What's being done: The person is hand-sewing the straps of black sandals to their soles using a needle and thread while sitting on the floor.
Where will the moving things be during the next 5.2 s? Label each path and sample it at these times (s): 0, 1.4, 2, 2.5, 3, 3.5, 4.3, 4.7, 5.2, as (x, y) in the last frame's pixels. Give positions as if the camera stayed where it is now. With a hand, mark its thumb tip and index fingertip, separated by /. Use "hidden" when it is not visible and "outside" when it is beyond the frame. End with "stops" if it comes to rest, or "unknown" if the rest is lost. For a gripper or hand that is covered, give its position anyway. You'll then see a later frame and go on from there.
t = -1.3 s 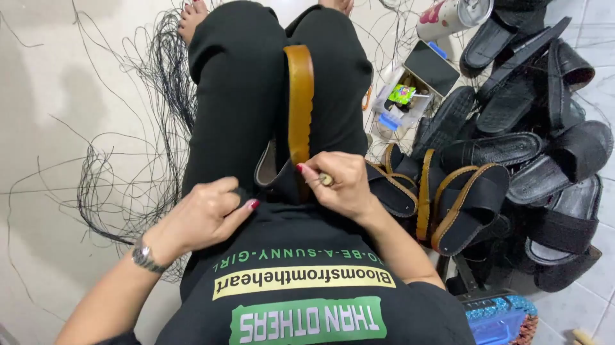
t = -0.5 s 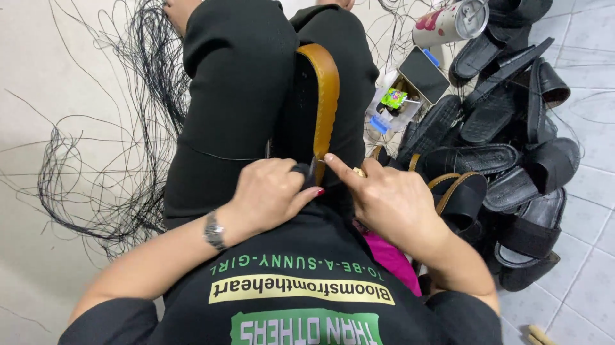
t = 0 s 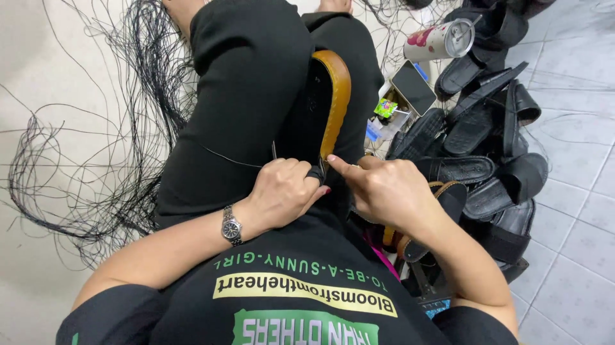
black sandal with tan sole: (320, 120) (321, 126) (329, 126) stops
wooden-handled sewing awl: (352, 168) (334, 169) (370, 190) (351, 184) (357, 179) (364, 173) (357, 174) (361, 174) (350, 172)
black sewing thread strand: (235, 161) (307, 161) (303, 160) (306, 160) (262, 149) (327, 166) (257, 155) (220, 157) (239, 162)
left hand: (328, 187)/(302, 188) (299, 172)/(296, 167) (288, 162)/(287, 163) (295, 161)/(289, 165) (156, 129)/(142, 107) (299, 225)/(307, 212) (164, 102)/(139, 90) (319, 186)/(283, 190) (327, 181)/(308, 185)
right hand: (357, 177)/(330, 157) (346, 177)/(336, 165) (340, 191)/(339, 187) (362, 181)/(348, 161) (570, 130)/(563, 122) (336, 159)/(338, 165) (350, 182)/(334, 158) (358, 177)/(332, 158) (345, 178)/(336, 153)

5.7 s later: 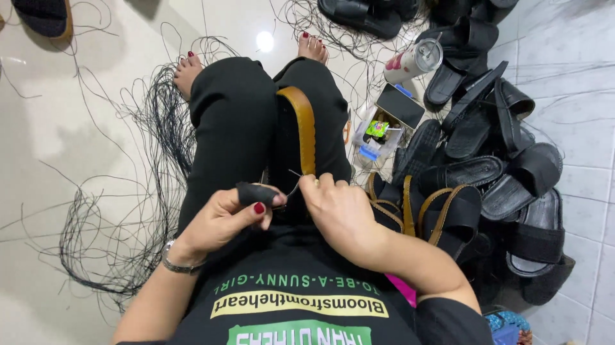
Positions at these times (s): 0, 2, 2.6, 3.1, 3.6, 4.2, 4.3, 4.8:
black sandal with tan sole: (296, 149) (296, 149) (296, 149) (289, 139) (294, 126) stops
wooden-handled sewing awl: (315, 182) (587, 206) (336, 186) (305, 153) (328, 160) (332, 167) (332, 167) (329, 171)
black sewing thread strand: (293, 187) (257, 174) (297, 176) (278, 163) (280, 159) (220, 171) (220, 171) (233, 174)
left hand: (265, 206)/(279, 208) (188, 154)/(183, 157) (265, 141)/(259, 166) (281, 198)/(250, 207) (225, 191)/(205, 194) (291, 193)/(261, 191) (293, 190)/(264, 190) (301, 183)/(285, 190)
right hand: (320, 186)/(316, 179) (567, 182)/(585, 179) (313, 179)/(313, 184) (294, 141)/(315, 93) (312, 159)/(322, 114) (327, 175)/(305, 160) (328, 173)/(305, 159) (334, 183)/(306, 156)

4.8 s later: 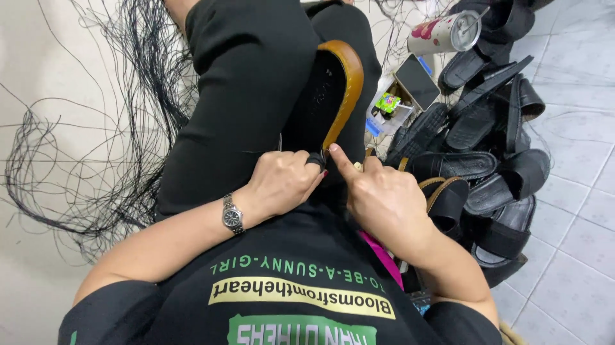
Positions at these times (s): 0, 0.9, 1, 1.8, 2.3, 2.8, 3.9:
black sandal with tan sole: (327, 110) (325, 113) (323, 113) (321, 116) (327, 118) (327, 118) (310, 122)
wooden-handled sewing awl: (357, 166) (350, 166) (345, 163) (327, 162) (370, 192) (360, 173) (352, 169)
black sewing thread strand: (248, 152) (238, 150) (239, 150) (299, 154) (330, 166) (328, 155) (320, 157)
left hand: (321, 172)/(302, 177) (316, 179)/(296, 179) (313, 178)/(297, 178) (291, 166)/(283, 177) (282, 165)/(283, 153) (300, 158)/(283, 171) (287, 173)/(262, 179)
right hand: (360, 180)/(333, 146) (346, 179)/(325, 154) (341, 174)/(324, 152) (332, 170)/(327, 158) (350, 196)/(351, 163) (372, 181)/(362, 177) (332, 150)/(330, 154)

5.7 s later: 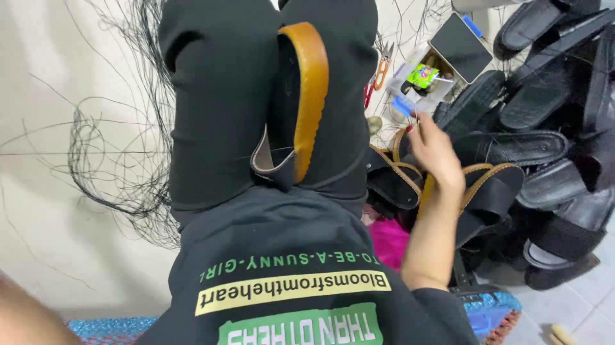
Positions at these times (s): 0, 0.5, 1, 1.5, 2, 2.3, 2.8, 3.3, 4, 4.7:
black sandal with tan sole: (296, 107) (340, 103) (350, 105) (353, 104) (354, 104) (352, 102) (340, 110) (324, 107) (322, 106) (315, 110)
wooden-handled sewing awl: (419, 127) (347, 157) (354, 154) (345, 155) (342, 154) (337, 154) (326, 152) (315, 154) (312, 155) (346, 174)
black sewing thread strand: (279, 149) (269, 151) (281, 147) (282, 147) (281, 147) (280, 148) (265, 151) (277, 155) (297, 153) (312, 165)
left hand: (92, 135)/(70, 108) (287, 116)/(274, 107) (316, 99)/(311, 94) (315, 96)/(309, 93) (319, 95)/(314, 94) (310, 103)/(304, 97) (301, 105)/(294, 107) (261, 177)/(248, 171) (286, 171)/(283, 165) (299, 160)/(289, 148)
right hand: (406, 136)/(405, 115) (349, 169)/(316, 139) (351, 173)/(327, 132) (350, 172)/(324, 134) (350, 176)/(322, 134) (346, 163)/(318, 138) (346, 169)/(315, 146) (327, 167)/(318, 142) (328, 159)/(315, 147) (313, 176)/(317, 165)

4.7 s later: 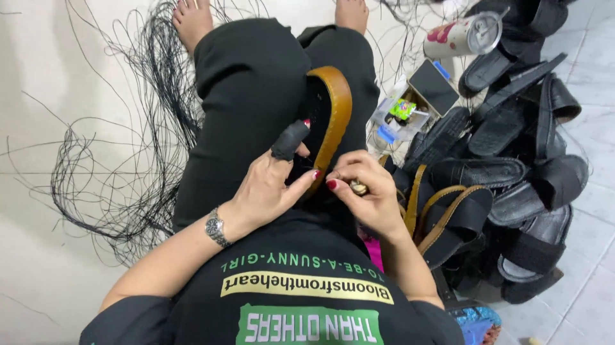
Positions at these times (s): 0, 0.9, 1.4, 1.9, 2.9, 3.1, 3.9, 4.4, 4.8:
wooden-handled sewing awl: (357, 187) (312, 188) (544, 189) (356, 171) (375, 170) (342, 249) (356, 167) (346, 163) (343, 162)
black sewing thread strand: (325, 178) (303, 177) (294, 151) (319, 160) (327, 163) (315, 206) (292, 159) (300, 155) (299, 155)
left hand: (313, 174)/(303, 163) (277, 192)/(254, 184) (225, 148)/(214, 153) (301, 143)/(279, 159) (299, 142)/(271, 162) (313, 185)/(280, 189) (306, 131)/(292, 123) (328, 120)/(323, 109) (330, 114)/(322, 109)
right hand: (326, 189)/(329, 179) (326, 184)/(334, 183) (515, 177)/(541, 170) (324, 161)/(327, 169) (343, 165)/(346, 166) (324, 245)/(315, 240) (356, 180)/(329, 147) stops

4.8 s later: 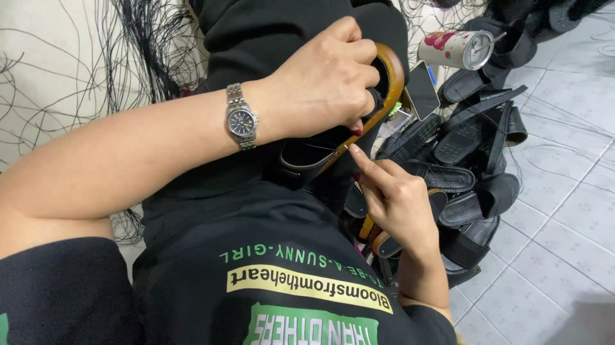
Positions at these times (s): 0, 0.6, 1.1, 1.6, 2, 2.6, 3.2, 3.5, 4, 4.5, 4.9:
black sandal with tan sole: (356, 123) (359, 107) (355, 112) (357, 113) (354, 113) (355, 111) (352, 126) (349, 111) (349, 111) (350, 109) (349, 99)
wooden-handled sewing awl: (359, 163) (354, 154) (348, 157) (379, 194) (394, 194) (390, 196) (395, 188) (349, 201) (467, 190) (365, 169) (340, 239)
black sewing thread strand: (319, 148) (322, 148) (325, 149) (342, 171) (352, 173) (353, 171) (355, 175) (314, 166) (367, 152) (329, 150) (321, 190)
left hand: (362, 112)/(355, 105) (334, 155)/(305, 151) (315, 159)/(308, 159) (322, 155)/(325, 146) (320, 156)/(325, 148) (319, 152)/(324, 145) (309, 165)/(313, 154) (293, 177)/(289, 165) (283, 146)/(303, 122) (321, 133)/(296, 143) (320, 166)/(294, 166)
right hand: (366, 179)/(352, 146) (357, 177)/(356, 148) (353, 167)/(348, 150) (351, 193)/(352, 182) (365, 198)/(369, 200) (365, 196)/(370, 201) (375, 191)/(373, 194) (336, 160)/(336, 158) (425, 165)/(442, 155) (335, 151)/(336, 162) (333, 230)/(319, 221)

